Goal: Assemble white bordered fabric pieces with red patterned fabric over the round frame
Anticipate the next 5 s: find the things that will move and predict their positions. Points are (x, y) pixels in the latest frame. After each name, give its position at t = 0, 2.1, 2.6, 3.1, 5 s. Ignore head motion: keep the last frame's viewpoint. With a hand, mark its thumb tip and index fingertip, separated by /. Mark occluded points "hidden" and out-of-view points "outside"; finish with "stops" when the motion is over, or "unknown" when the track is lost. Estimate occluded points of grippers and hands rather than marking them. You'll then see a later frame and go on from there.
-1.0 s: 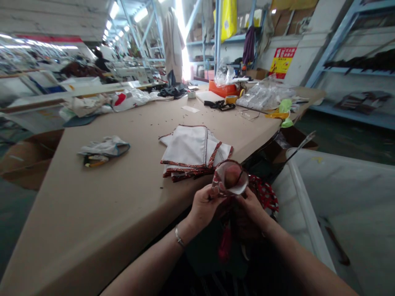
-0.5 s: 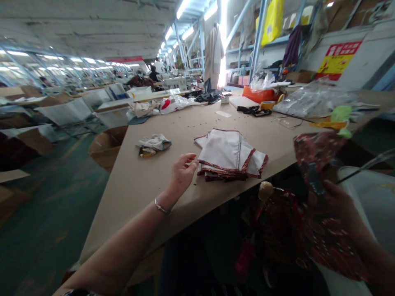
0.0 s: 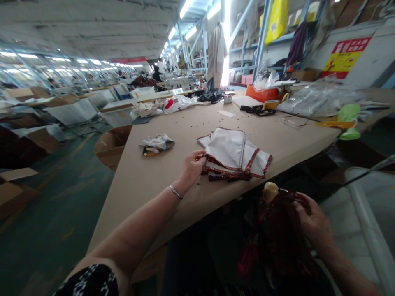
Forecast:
red patterned fabric piece with white lining: (225, 150) (272, 196) (266, 203) (269, 210) (301, 224)
left hand: (206, 157)/(207, 152) (262, 184)/(261, 188) (259, 203)/(259, 209) (263, 199)/(263, 194) (250, 148)/(251, 150)

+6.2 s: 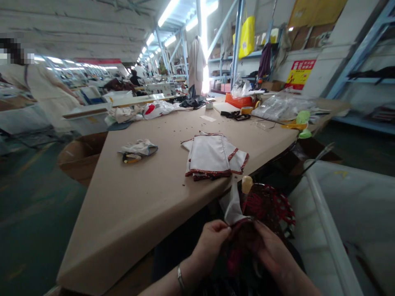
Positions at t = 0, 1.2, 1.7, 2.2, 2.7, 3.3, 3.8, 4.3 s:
red patterned fabric piece with white lining: (238, 222) hidden hidden (247, 182) (235, 191) (284, 199) (263, 220) (263, 220)
red patterned fabric piece with white lining: (209, 155) (209, 155) (209, 155) (209, 155) (209, 155) (209, 155) (211, 154) (218, 164)

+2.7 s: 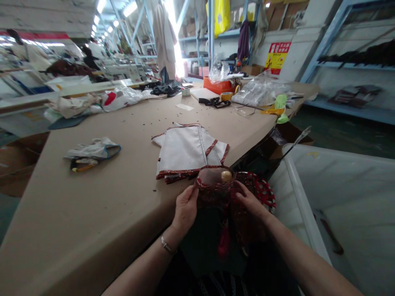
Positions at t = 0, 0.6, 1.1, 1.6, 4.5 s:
red patterned fabric piece with white lining: (215, 187) (265, 189) (246, 215) stops
red patterned fabric piece with white lining: (181, 151) (181, 151) (183, 151) (191, 163) (275, 186)
left hand: (200, 189)/(203, 190) (156, 171)/(157, 166) (164, 166)/(171, 164) (165, 191)/(166, 190) (216, 128)/(215, 131)
right hand: (234, 194)/(233, 183) (252, 181)/(253, 183) (223, 186)/(220, 175) (218, 177)/(209, 164) (259, 170)/(258, 171)

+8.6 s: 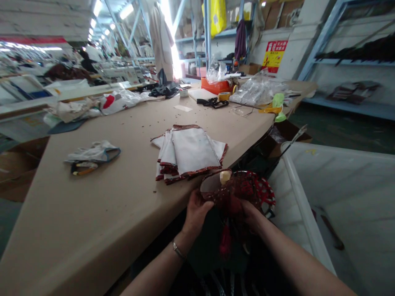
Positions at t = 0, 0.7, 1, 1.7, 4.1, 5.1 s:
red patterned fabric piece with white lining: (223, 194) (257, 136) (250, 203) (245, 216) stops
red patterned fabric piece with white lining: (195, 150) (195, 150) (194, 151) (190, 154) (226, 171) (256, 199)
left hand: (214, 199)/(208, 191) (185, 157)/(181, 150) (190, 178)/(193, 171) (181, 173)/(185, 173) (209, 168)/(208, 170) (233, 141)/(229, 138)
right hand: (230, 199)/(227, 202) (262, 141)/(256, 137) (255, 194)/(257, 194) (209, 158)/(204, 155) (234, 181)/(227, 179) (257, 185)/(258, 189)

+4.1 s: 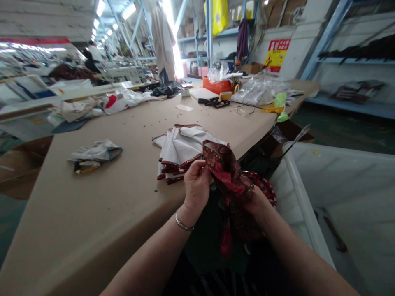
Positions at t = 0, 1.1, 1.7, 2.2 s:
red patterned fabric piece with white lining: (227, 171) (259, 199) (251, 211) (251, 211)
red patterned fabric piece with white lining: (194, 140) (194, 140) (197, 137) (192, 153)
left hand: (210, 168)/(209, 170) (234, 141)/(231, 137) (221, 144)/(223, 142) (191, 170)/(194, 174)
right hand: (235, 181)/(228, 179) (258, 185)/(260, 189) (258, 195)/(255, 191) (202, 172)/(196, 160)

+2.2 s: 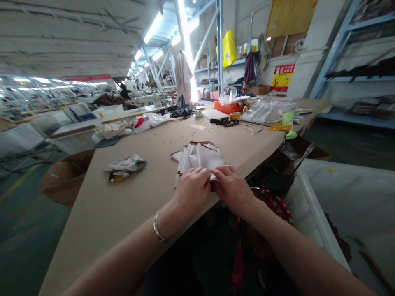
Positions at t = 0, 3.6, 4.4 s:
red patterned fabric piece with white lining: (207, 166) (228, 204) (264, 221)
left hand: (206, 180)/(208, 184) (213, 202)/(215, 205) (205, 173)/(207, 168)
right hand: (215, 183)/(210, 172) (246, 208)/(243, 200) (265, 208)/(267, 206)

